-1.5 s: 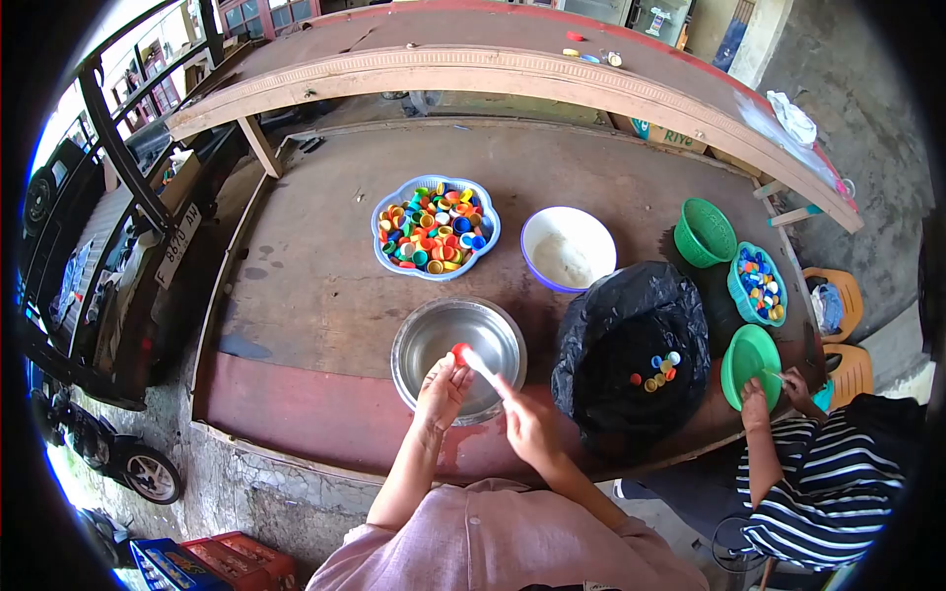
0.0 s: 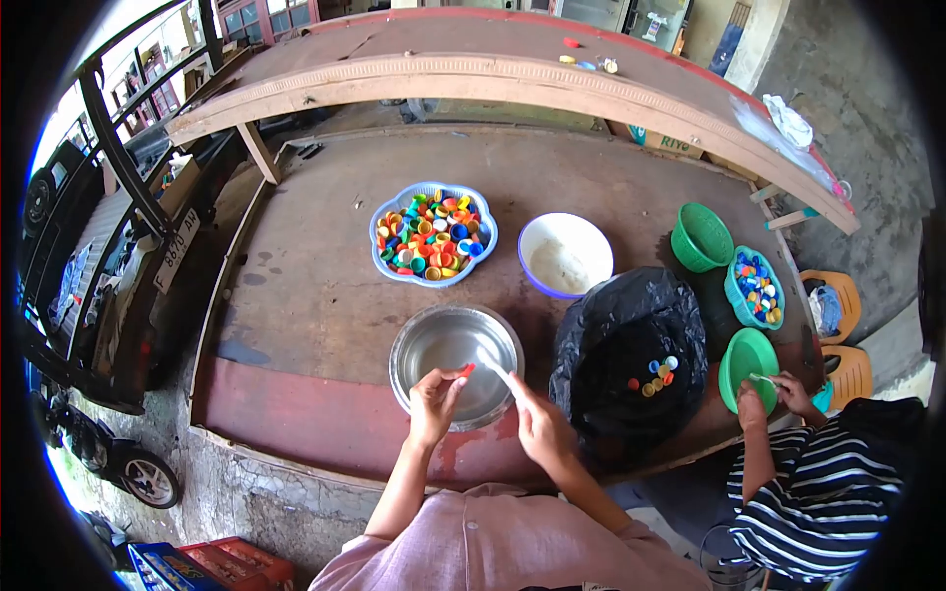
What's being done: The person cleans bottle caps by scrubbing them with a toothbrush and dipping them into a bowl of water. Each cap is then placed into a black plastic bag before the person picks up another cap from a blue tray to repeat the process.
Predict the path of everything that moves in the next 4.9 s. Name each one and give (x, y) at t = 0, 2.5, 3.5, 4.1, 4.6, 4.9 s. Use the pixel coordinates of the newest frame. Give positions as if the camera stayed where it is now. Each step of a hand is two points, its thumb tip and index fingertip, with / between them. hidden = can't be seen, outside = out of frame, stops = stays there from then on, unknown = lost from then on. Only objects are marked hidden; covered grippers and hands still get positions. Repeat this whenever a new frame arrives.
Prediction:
white and pink toothbrush: (504, 377) (530, 335) (525, 371) (499, 392) (530, 351) (510, 345)
red bottle cap: (467, 371) (511, 369) (477, 370) (473, 369) (482, 381) (488, 383)
left hand: (463, 377)/(464, 375) (454, 376)/(451, 344) (471, 372)/(474, 369) (461, 378)/(468, 370) (466, 380)/(478, 377) (481, 383)/(483, 372)
right hand: (519, 401)/(515, 370) (519, 365)/(513, 371) (525, 398)/(516, 362) (530, 414)/(512, 389) (539, 375)/(542, 344) (497, 381)/(490, 379)

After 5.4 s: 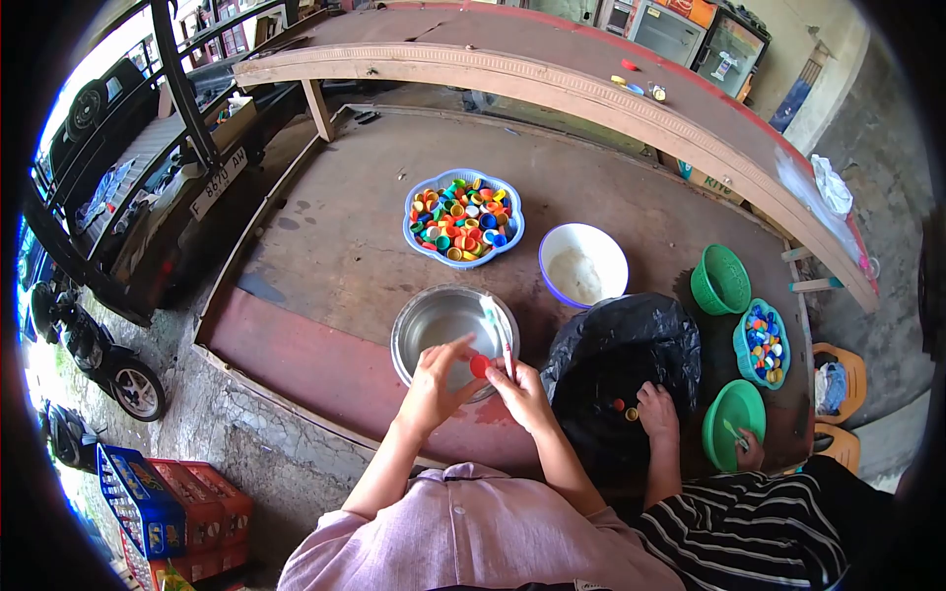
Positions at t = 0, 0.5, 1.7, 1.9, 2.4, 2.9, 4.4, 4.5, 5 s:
white and pink toothbrush: (501, 335) (520, 327) (507, 357) (501, 360) (495, 372) (498, 372) (490, 389) (519, 379) (509, 366)
red bottle cap: (480, 365) (470, 348) (475, 350) (471, 349) (473, 349) (473, 351) (472, 364) stops
left hand: (482, 380)/(478, 342) (480, 364)/(416, 299) (472, 361)/(447, 308) (470, 355)/(447, 307) (471, 355)/(471, 334) (469, 353)/(474, 341) (452, 354)/(485, 365) (450, 352)/(481, 367) (459, 353)/(489, 370)
right hand: (487, 363)/(481, 362) (524, 366)/(537, 329) (526, 388)/(521, 358) (521, 392)/(517, 361) (513, 400)/(507, 367) (510, 398)/(506, 367) (509, 424)/(503, 393) (524, 412)/(529, 379) (519, 403)/(523, 372)

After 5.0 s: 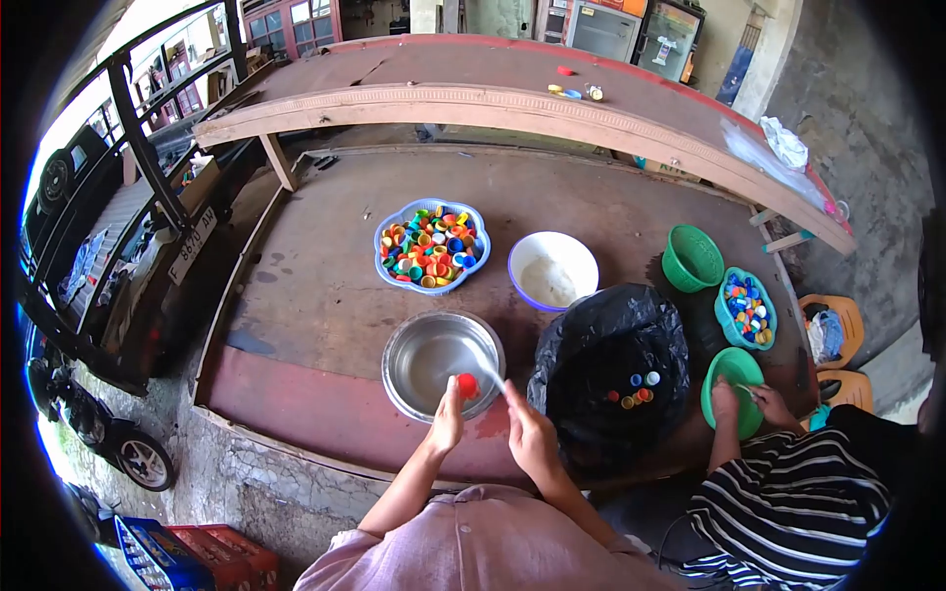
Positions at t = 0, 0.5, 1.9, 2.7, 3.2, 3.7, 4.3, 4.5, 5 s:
white and pink toothbrush: (495, 377) (498, 386) (632, 374) (635, 365) (542, 414) (547, 406) (547, 412) (545, 420) (534, 446)
orange-red bottle cap: (613, 396) (613, 396) (613, 396) (615, 387) (512, 438) (453, 380) stops
left hand: (446, 373)/(478, 384) (437, 373)/(470, 387) (468, 430)/(462, 402) (491, 440)/(487, 413) (503, 436)/(510, 422) (454, 382)/(448, 357) (453, 377)/(450, 352) (456, 378)/(451, 366) (450, 379)/(448, 372)
right hand: (512, 410)/(509, 379) (513, 410)/(505, 385) (624, 392)/(635, 386) (618, 382)/(627, 383) (514, 431)/(530, 430) (521, 424)/(533, 428) (523, 427)/(535, 432) (521, 436)/(536, 443) (510, 460)/(524, 468)

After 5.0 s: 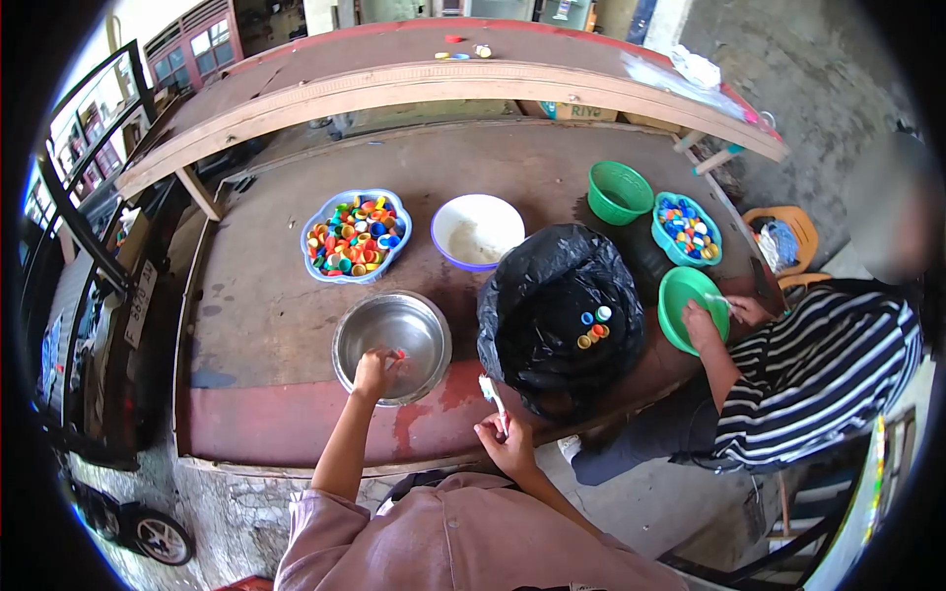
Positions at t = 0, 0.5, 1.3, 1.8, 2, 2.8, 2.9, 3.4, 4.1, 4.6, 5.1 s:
white and pink toothbrush: (497, 403) (494, 424) (456, 404) (456, 364) (453, 353) (436, 338) (439, 330) (438, 326) (408, 348) (401, 351) (402, 353)
orange-red bottle cap: (398, 356) (402, 361) (392, 371) (377, 357) (391, 361) (379, 341) (376, 327) (395, 346) (384, 341) (379, 343) (383, 351)
left hand: (402, 360)/(398, 353) (403, 365)/(402, 358) (398, 375)/(392, 361) (387, 355)/(372, 338) (394, 363)/(388, 354) (384, 338)/(377, 328) (376, 327)/(363, 311) (404, 348)/(397, 338) (380, 349)/(381, 335) (373, 350)/(377, 339) (378, 356)/(383, 343)
right hand: (477, 423)/(493, 427) (475, 441)/(489, 446) (437, 425)/(453, 427) (438, 391)/(448, 390) (440, 381)/(453, 380) (426, 367)/(445, 363) (430, 362)/(450, 358) (438, 354)/(454, 354) (430, 358)/(407, 340) stops

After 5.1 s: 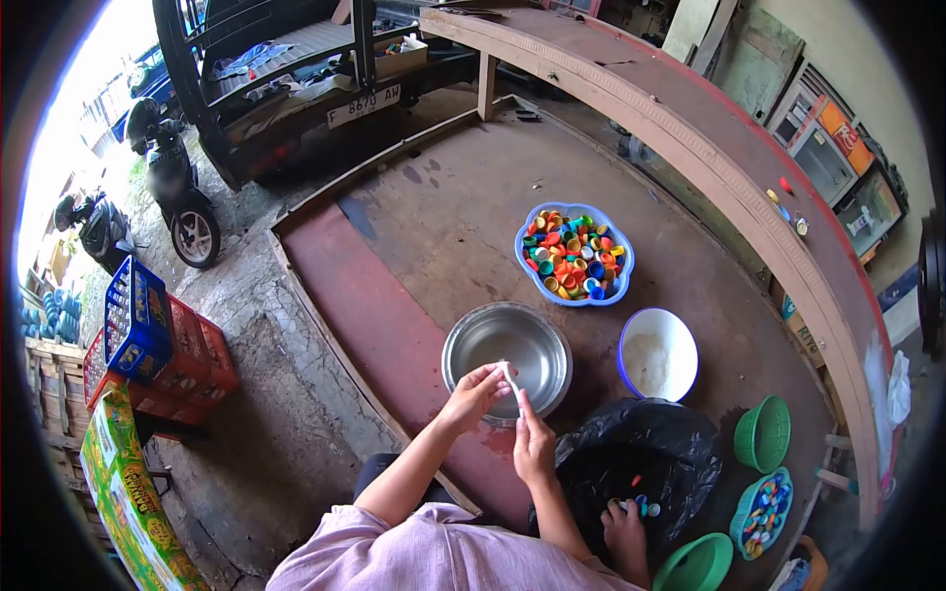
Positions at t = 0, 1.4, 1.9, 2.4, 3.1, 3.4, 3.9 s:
white and pink toothbrush: (513, 387) (508, 379) (510, 376) (515, 376) (519, 381) (533, 375) (521, 393)

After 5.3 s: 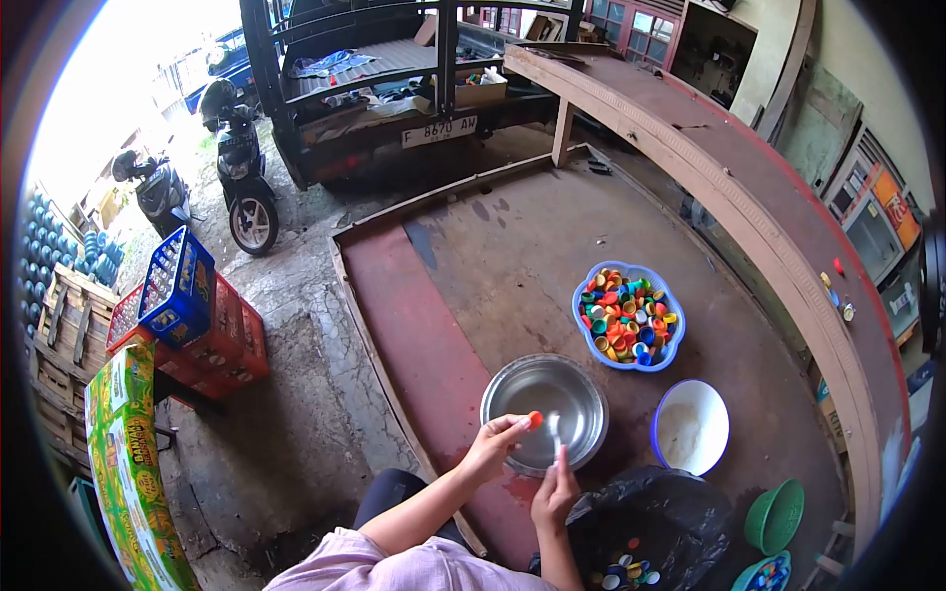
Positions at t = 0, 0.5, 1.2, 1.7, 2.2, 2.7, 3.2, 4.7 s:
white and pink toothbrush: (557, 440) (549, 438) (581, 462) (633, 544) (627, 549) (636, 546) (617, 533) (578, 516)
orange-red bottle cap: (534, 420) (537, 409) (584, 362) hidden hidden hidden hidden hidden
yellow bottle cap: hidden hidden hidden hidden hidden hidden (599, 527) (547, 424)
left hand: (525, 416)/(530, 419) (524, 409)/(532, 408) (580, 363)/(577, 361) (545, 398)/(552, 366) (496, 434)/(503, 412) (521, 443)/(534, 424) (536, 475)/(547, 462) (541, 430)/(567, 402)
right hand: (559, 462)/(571, 439) (551, 463)/(556, 438) (567, 483)/(589, 465) (607, 550)/(623, 554) (606, 561)/(625, 559) (614, 549)/(631, 552) (591, 515)/(603, 518) (557, 503)/(573, 501)

